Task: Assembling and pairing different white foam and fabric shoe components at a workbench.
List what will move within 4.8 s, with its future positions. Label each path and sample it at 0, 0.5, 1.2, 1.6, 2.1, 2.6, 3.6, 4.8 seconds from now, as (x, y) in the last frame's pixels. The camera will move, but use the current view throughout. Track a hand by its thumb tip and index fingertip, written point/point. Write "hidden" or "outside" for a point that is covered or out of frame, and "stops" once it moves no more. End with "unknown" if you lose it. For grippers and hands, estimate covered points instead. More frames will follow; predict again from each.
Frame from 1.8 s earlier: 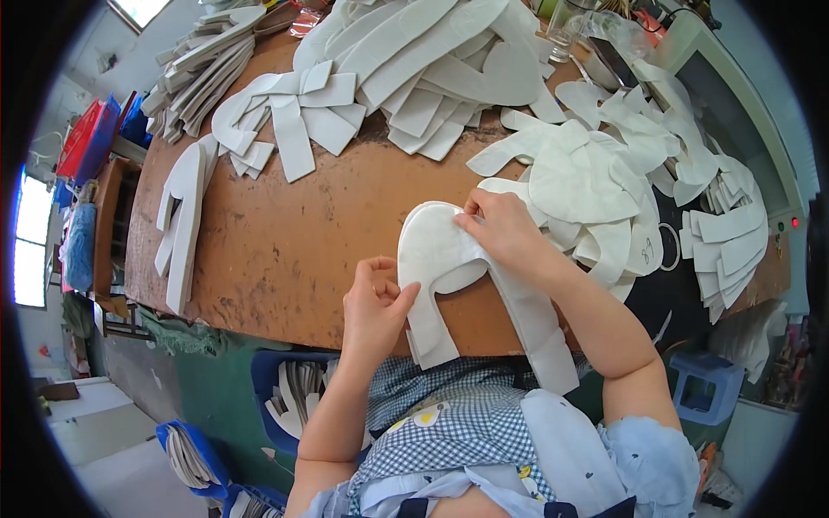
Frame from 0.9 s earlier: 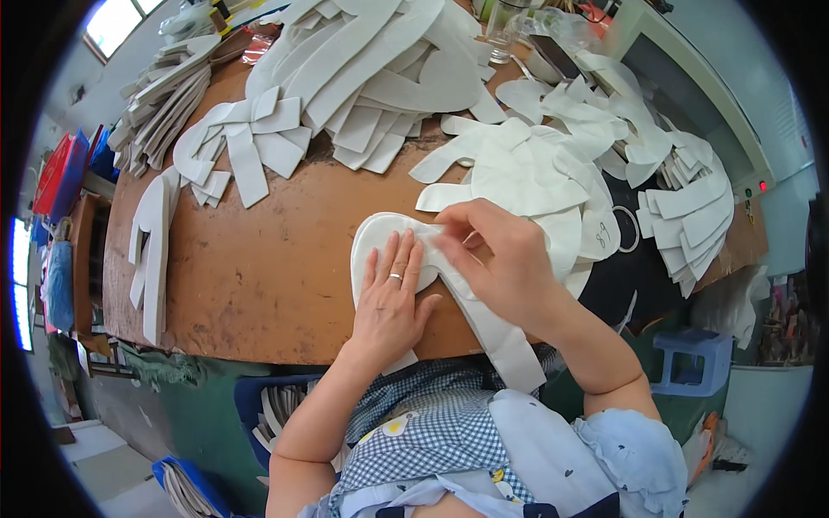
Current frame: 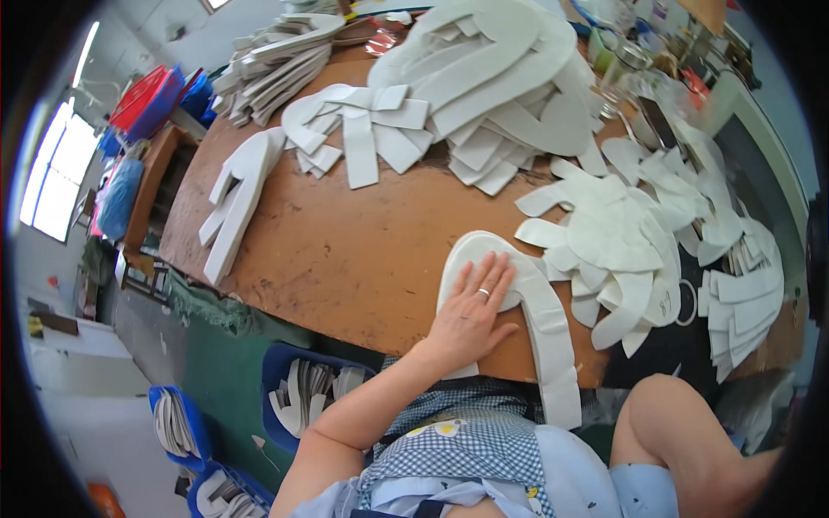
white U-shaped foam shoe upper: (548, 324) (548, 324) (533, 329) (536, 339) (528, 342) (516, 289) (335, 120) (340, 126)
thin white fabric toe piece: (490, 255) (490, 255) (490, 269) (501, 267) (513, 273) (421, 243) (222, 293) (464, 258)
left hand: (502, 327)/(496, 267) (488, 327)/(491, 272) (462, 298)/(445, 253) (512, 327)/(521, 275) (518, 347)/(527, 303) (321, 247)/(328, 244) (256, 303)/(259, 301) (434, 273)/(424, 284)

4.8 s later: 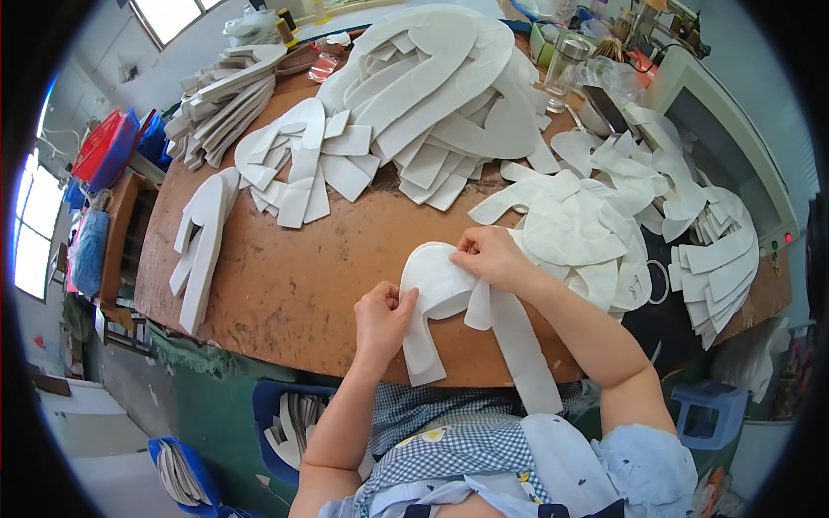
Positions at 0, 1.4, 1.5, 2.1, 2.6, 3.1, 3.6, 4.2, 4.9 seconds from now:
white U-shaped foam shoe upper: (505, 311) (505, 311) (505, 311) (506, 323) (500, 316) (497, 326) (503, 358) (488, 360) (480, 328)
thin white fabric toe piece: (440, 275) (440, 269) (440, 269) (449, 269) (450, 270) (436, 297) (434, 294) stops
left hand: (413, 291)/(404, 301) (448, 315)/(435, 268) (463, 320)/(457, 270) (470, 322)/(479, 281) (444, 288)/(431, 245) (462, 334)/(461, 308) (492, 347)/(496, 328) (476, 339)/(480, 328) (411, 299)/(424, 296)
right hand: (455, 258)/(465, 258) (462, 262)/(470, 248) (479, 276)/(486, 249) (505, 304)/(520, 277) (503, 354)/(516, 318) (509, 338)/(520, 322) (506, 339)/(512, 318) (487, 340)/(493, 315) (493, 302)/(482, 299)

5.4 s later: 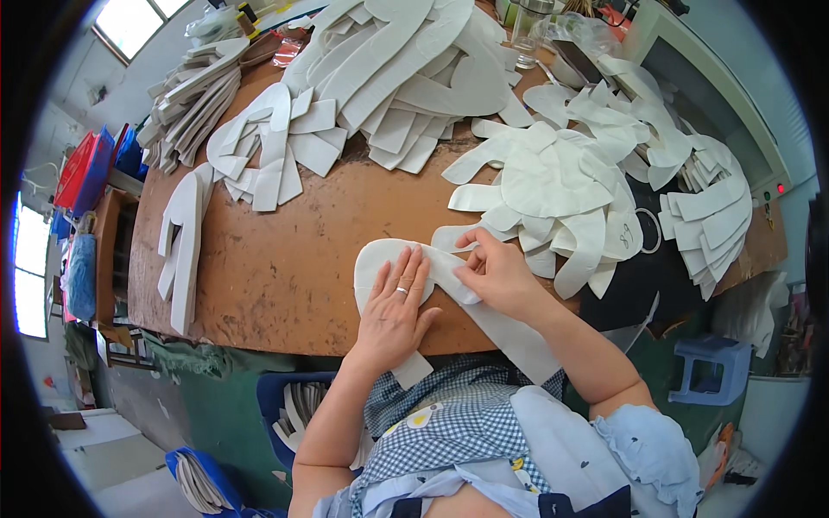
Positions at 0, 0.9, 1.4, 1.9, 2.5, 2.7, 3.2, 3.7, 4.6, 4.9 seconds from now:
white U-shaped foam shoe upper: (482, 311) (482, 311) (455, 283) (470, 280) (452, 282) (300, 168) (288, 128) (267, 140) stops
white U-shaped foam shoe upper: hidden hidden hidden hidden hidden (359, 282) (464, 220) (462, 202) (531, 222) (458, 256)
thin white fabric toe piece: (404, 262) (393, 262) (393, 271) (402, 287) (320, 174) (303, 150) (276, 109) (242, 127) stops
white toe piece marked 89: (622, 232) (622, 232) (622, 232) hidden hidden hidden hidden hidden (614, 243) (649, 213)
left hand: (435, 310)/(424, 260) (430, 306)/(430, 264) (376, 296)/(343, 277) (430, 329)/(437, 296) (380, 282)/(398, 262) (222, 182)/(227, 170) (263, 109)/(255, 107) (204, 121)/(207, 123) (373, 282)/(359, 244) (370, 280)/(356, 241)
right hand: (460, 265)/(462, 251) (452, 285)/(448, 248) (475, 336)/(479, 280) (477, 273)/(475, 240) (471, 290)/(455, 266) (478, 277)/(467, 254) (491, 279)/(484, 260) (482, 279)/(468, 249) (614, 244)/(637, 233) (663, 208)/(660, 214)

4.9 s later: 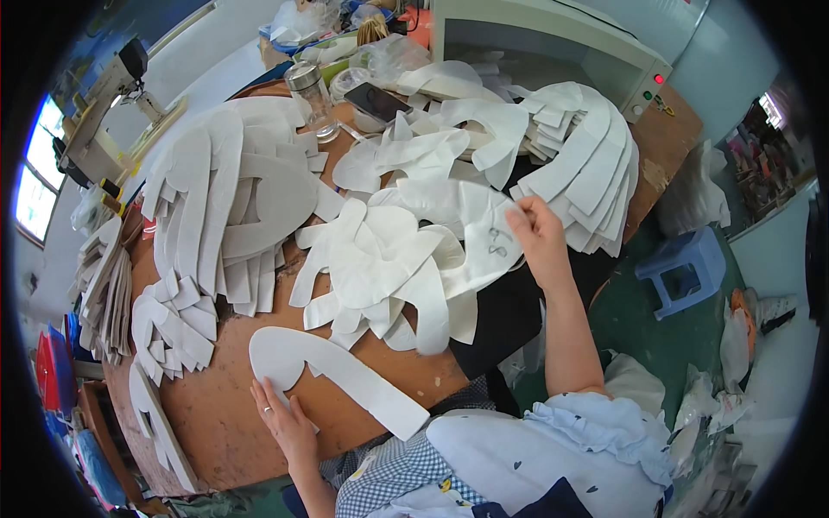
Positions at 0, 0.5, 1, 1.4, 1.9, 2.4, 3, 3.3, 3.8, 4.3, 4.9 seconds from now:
white toe piece marked 89: (486, 236) (377, 263) (243, 364) (215, 388) (190, 413) stops
creased glossy white toe piece: hidden hidden hidden (273, 331) (273, 308) (289, 345) stops
left hand: (292, 403)/(264, 380) (369, 362)/(335, 326) (297, 367)/(288, 368) (190, 434)/(194, 434) (221, 415)/(202, 408) (270, 368)/(276, 377) (270, 365)/(273, 379) (270, 367)/(270, 379) (287, 401)/(271, 397) (312, 366)/(286, 337) (323, 363)/(302, 332)
right hand: (505, 215)/(508, 219) (406, 212)/(404, 210) (288, 365)/(275, 346) (309, 310)/(299, 309) (306, 308)/(298, 293) (295, 329)/(309, 324) (293, 324)/(309, 318) (292, 326)/(307, 321) (292, 326)/(305, 321) (296, 327)/(305, 318) (331, 348)/(322, 322)

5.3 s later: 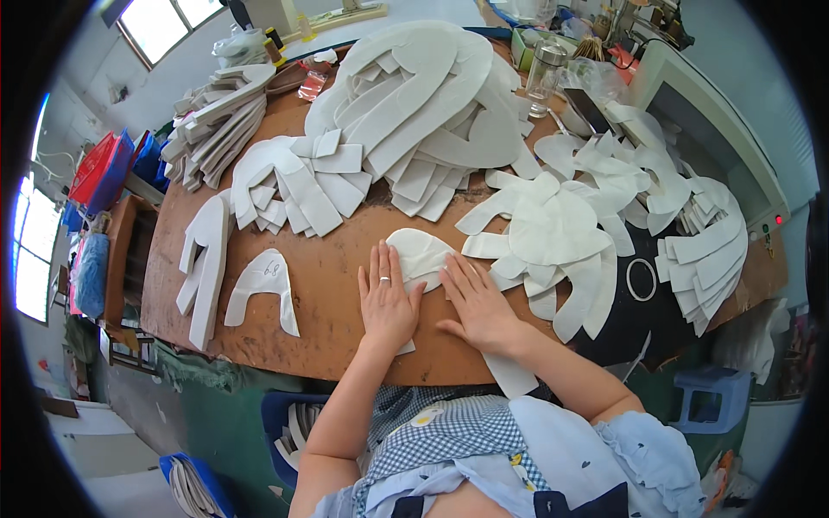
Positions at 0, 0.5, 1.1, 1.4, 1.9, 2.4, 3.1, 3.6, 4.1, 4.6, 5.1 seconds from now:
white U-shaped foam shoe upper: (460, 287) (471, 310) (461, 335) (440, 315) (476, 295) (477, 324) (469, 314) (479, 321) (486, 326) (454, 305) (439, 262)
creased glossy white toe piece: (420, 256) (420, 265) (398, 279) (386, 283) (228, 253) (318, 248) stops
left hand: (419, 284)/(393, 248) (416, 302)/(392, 268) (445, 322)/(433, 295) (387, 300)/(393, 302) (224, 267)/(222, 265) (465, 309)/(463, 299) (422, 292)/(422, 294) (452, 321)/(454, 294) (462, 351)/(457, 300) (411, 332)/(381, 310) (389, 317)/(375, 299)
right hand: (440, 324)/(445, 268) (477, 312)/(489, 296) (452, 311)/(442, 300) (454, 318)/(443, 312) (498, 310)/(495, 304) (476, 307)/(473, 299) (486, 315)/(484, 313) (489, 282)/(478, 287) (484, 306)/(488, 287) (457, 358)/(464, 300) (499, 315)/(505, 283)

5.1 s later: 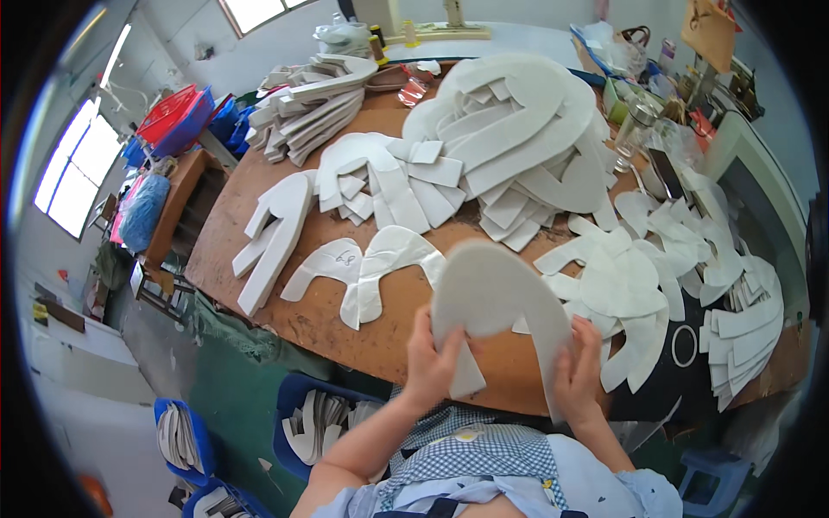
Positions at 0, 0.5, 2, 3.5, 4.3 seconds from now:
white U-shaped foam shoe upper: (525, 291) (420, 159) stops
white U-shaped foam shoe upper: (290, 214) (315, 197) (533, 315) (550, 361) (550, 361)
thin white fabric toe piece: hidden hidden (680, 238) (497, 300) (495, 284)
left hand: (462, 331)/(452, 312) (358, 179)/(315, 172) (533, 350)/(507, 297) (463, 306)/(466, 307) (466, 284)/(454, 293)
right hand: (558, 354)/(571, 325) (551, 370)/(558, 349) (688, 280)/(683, 257) (522, 293)/(527, 297) (515, 273)/(523, 279)

